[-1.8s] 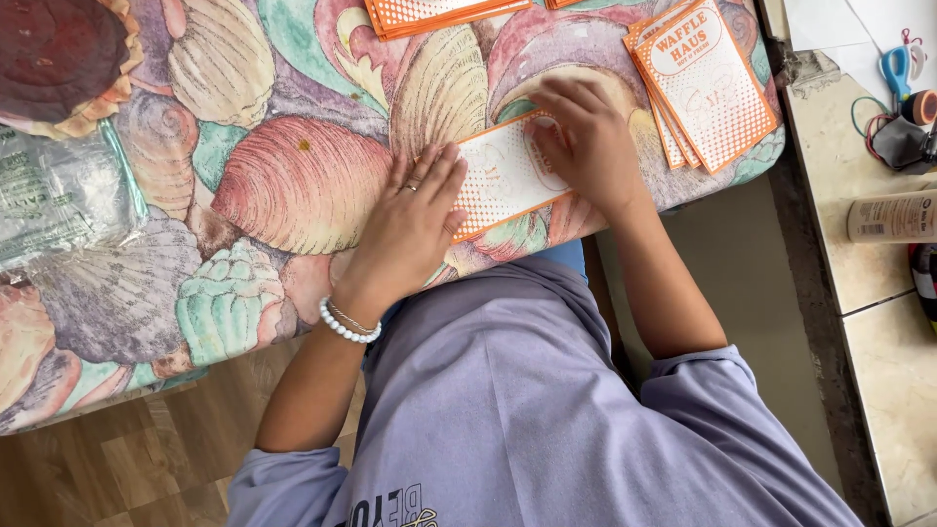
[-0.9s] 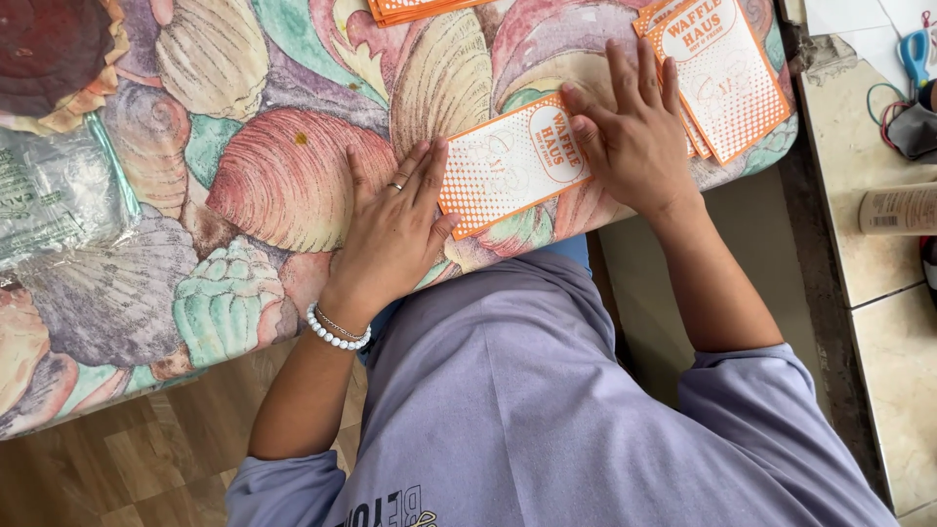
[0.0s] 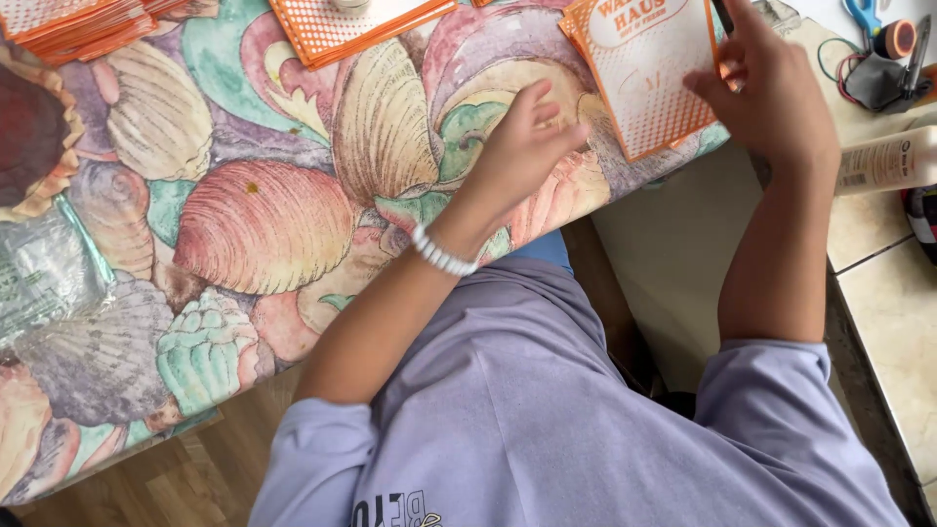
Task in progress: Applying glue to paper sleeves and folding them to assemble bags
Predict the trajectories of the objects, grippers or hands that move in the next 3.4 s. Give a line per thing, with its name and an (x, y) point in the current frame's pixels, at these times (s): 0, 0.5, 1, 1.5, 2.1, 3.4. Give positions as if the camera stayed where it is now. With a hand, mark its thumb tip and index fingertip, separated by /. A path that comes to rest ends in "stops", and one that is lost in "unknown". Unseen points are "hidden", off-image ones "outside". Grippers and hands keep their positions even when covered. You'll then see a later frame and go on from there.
orange and white Waffle Haus paper sleeve: (654, 70) (655, 97) (617, 26) (580, 60) hidden hidden
stack of folded Waffle Haus paper bags: (583, 37) (622, 7) (605, 12) (582, 49) outside outside
thick stack of Waffle Haus paper sleeves: (359, 25) (359, 25) (359, 25) (359, 25) (359, 25) (343, 8)
left hand: (586, 126)/(550, 81) (626, 87)/(566, 45) (584, 65)/outside (548, 94)/(533, 96) outside (320, 70)/(298, 6)
right hand: (696, 82)/(708, 19) (656, 56)/outside (610, 45)/outside (582, 114)/(589, 53) outside (358, 40)/outside

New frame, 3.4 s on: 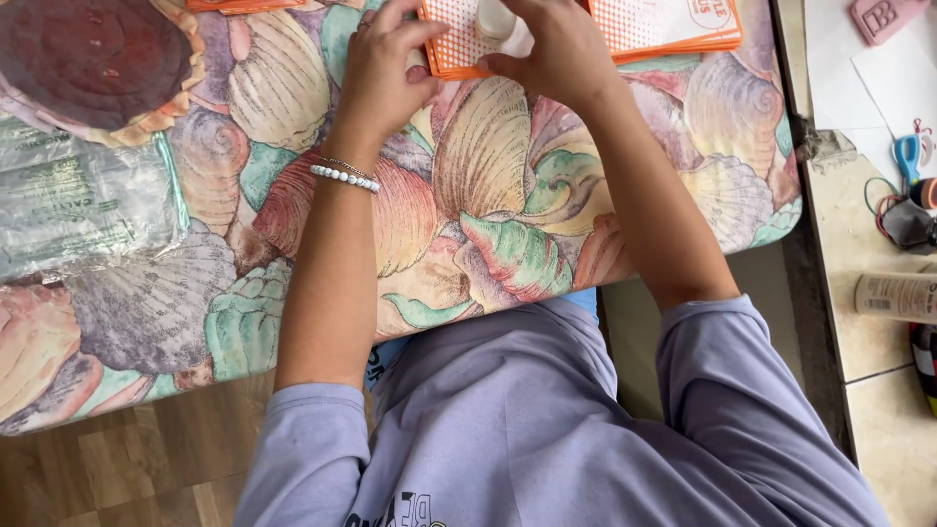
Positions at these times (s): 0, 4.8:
thick stack of Waffle Haus paper sleeves: (490, 37) (493, 83)
small white bottle: (496, 19) (534, 30)
left hand: (439, 82)/(443, 21) (306, 3)/outside
right hand: (485, 66)/outside (517, 23)/(522, 41)

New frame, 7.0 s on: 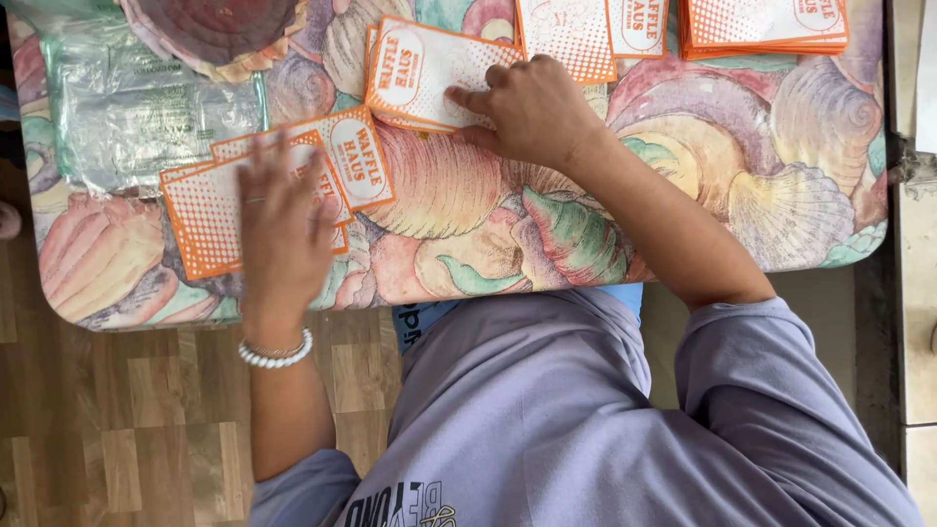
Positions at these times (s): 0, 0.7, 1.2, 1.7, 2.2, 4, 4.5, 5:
thick stack of Waffle Haus paper sleeves: (612, 29) (612, 29) (612, 29) (612, 29) (612, 29) (612, 29) (612, 29) (654, 12)
small white bottle: hidden hidden hidden hidden (530, 28) hidden (659, 72) (633, 85)
small bunch of Waffle Haus paper sleeves: (439, 78) (449, 65) (454, 61) (442, 88) (447, 77) (412, 47) hidden hidden
left hand: (318, 200)/(312, 151) (345, 213)/(345, 165) (342, 218)/(342, 171) (397, 120)/(355, 51) (401, 69)/(377, 47) outside unknown
right hand: (456, 137)/(453, 89) (466, 128)/(464, 83) (473, 126)/(471, 77) (462, 93)/(472, 26) (481, 49)/(501, 43) unknown

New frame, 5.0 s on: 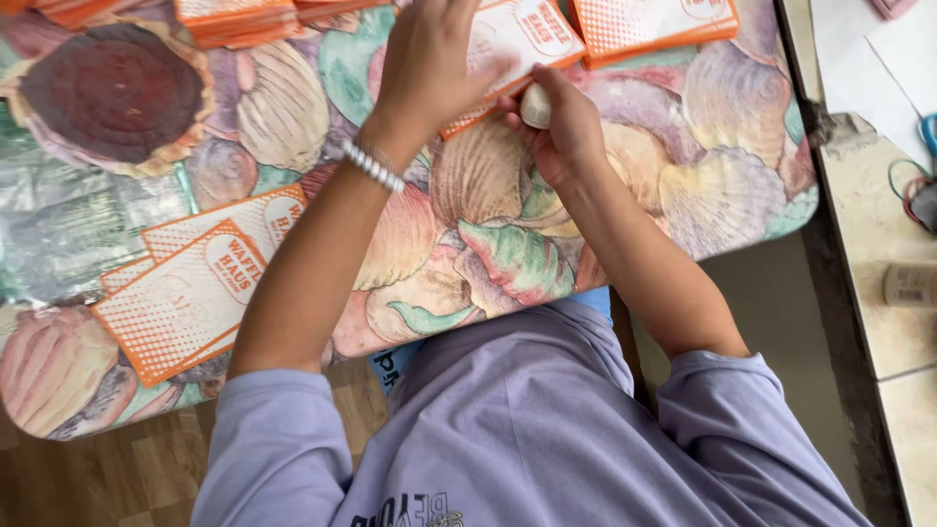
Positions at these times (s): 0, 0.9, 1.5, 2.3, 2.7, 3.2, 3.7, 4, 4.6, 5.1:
thick stack of Waffle Haus paper sleeves: (512, 56) (473, 65) stops
small white bottle: (537, 105) (516, 61) (500, 26) (500, 26) hidden hidden hidden hidden hidden hidden
orange and white Waffle Haus paper sleeve: (183, 300) (183, 300) (273, 274) (429, 205) (448, 211) (456, 186) (495, 160) (498, 140) (519, 164) (585, 139)
orange and white Waffle Haus paper sleeve: hidden hidden hidden hidden hidden hidden (375, 190) (330, 170) (347, 191) (342, 182)
orange and white Waffle Haus paper sleeve: hidden hidden hidden hidden hidden hidden hidden hidden (424, 170) (453, 181)
right hand: (532, 67)/(527, 71) (479, 33)/(480, 10) (325, 234)/(310, 163) (473, 225)/(476, 168) (484, 215)/(500, 141) (495, 152)/(498, 78) (489, 168)/(492, 152) (501, 151)/(510, 148) (512, 153)/(524, 143) (580, 138)/(588, 135)

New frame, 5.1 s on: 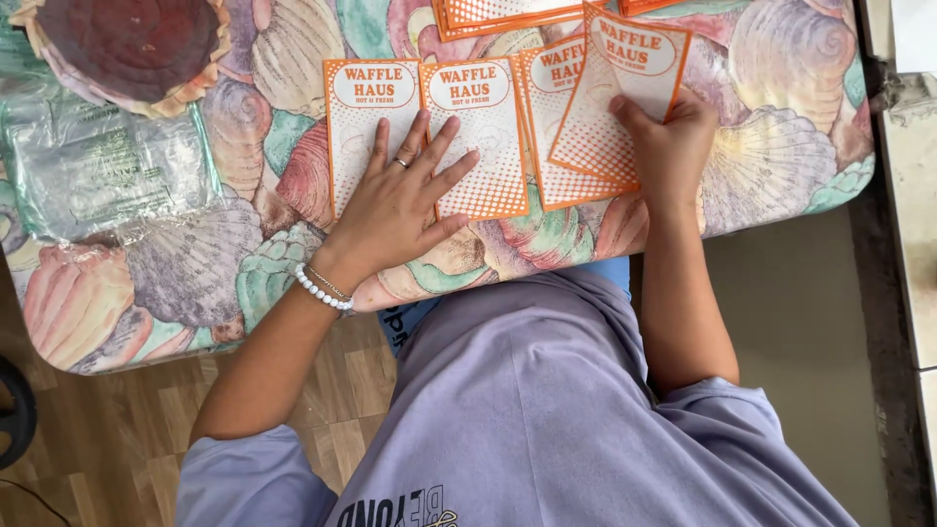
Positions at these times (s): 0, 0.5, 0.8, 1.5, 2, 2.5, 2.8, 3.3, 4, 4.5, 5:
orange and white Waffle Haus paper sleeve: (619, 100) (615, 80) (722, 74) (766, 91) (748, 106) (728, 113) (728, 108) (704, 110) (734, 118) stops
orange and white Waffle Haus paper sleeve: (476, 139) (452, 123) stops
orange and white Waffle Haus paper sleeve: (524, 124) (512, 110) (556, 105) (568, 98) stops
orange and white Waffle Haus paper sleeve: (571, 129) (565, 106) (661, 95) (673, 73) stops
left hand: (469, 217)/(475, 152) (458, 198)/(460, 130) (541, 192)/(563, 138) (612, 191)/(641, 153) (655, 158)/(666, 145) (618, 140)/(642, 147) (607, 121)/(618, 143) (613, 136)/(629, 134) (646, 190)/(650, 164) (640, 198)/(651, 161) (659, 166)/(720, 140)
right hand: (613, 99)/(622, 97) (611, 85)/(615, 80) (699, 77)/(715, 78) (759, 104)/(769, 90) (746, 112)/(791, 68) (688, 181)/(720, 141) (705, 190)/(706, 183) (713, 174)/(731, 167) (915, 163)/(931, 151) outside (879, 264)/outside

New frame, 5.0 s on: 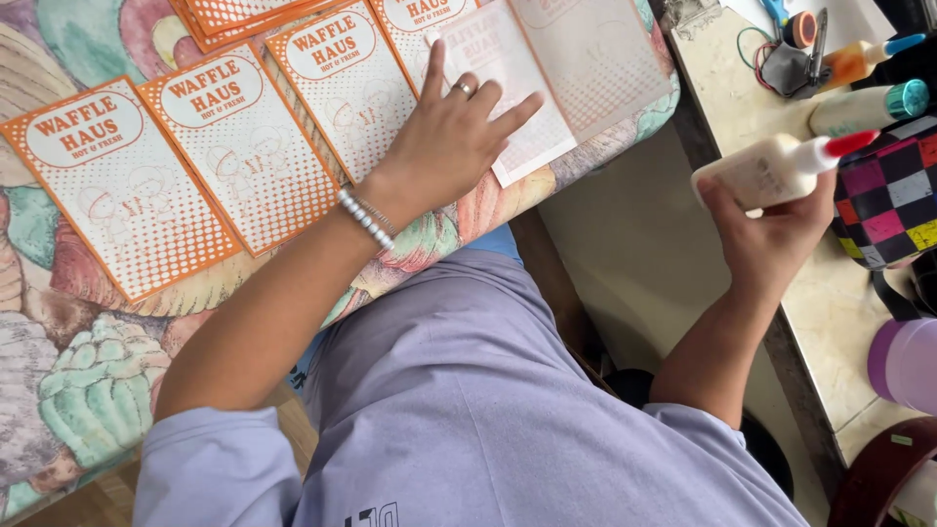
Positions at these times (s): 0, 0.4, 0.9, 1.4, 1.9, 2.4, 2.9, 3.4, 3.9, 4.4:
orange and white Waffle Haus paper sleeve: (545, 66) (555, 68) (555, 72) (553, 74) (552, 79) (552, 82) (555, 85) stops
white glue bottle with red tip: (764, 173) (649, 170) (606, 153) (624, 148) (633, 145) (636, 145) (638, 141) (647, 134) (654, 135) (660, 131)
left hand: (493, 135)/(538, 95) (517, 131)/(558, 94) (519, 136)/(554, 92) (511, 165)/(527, 112) stops
right hand: (704, 175)/(772, 163) (648, 186)/(680, 164) (595, 149)/(618, 126) (584, 142)/(613, 141) (600, 137)/(643, 138) (599, 138)/(641, 130) (606, 132)/(644, 133) (617, 124)/(645, 120) (623, 123)/(653, 113) (630, 119)/(662, 107)

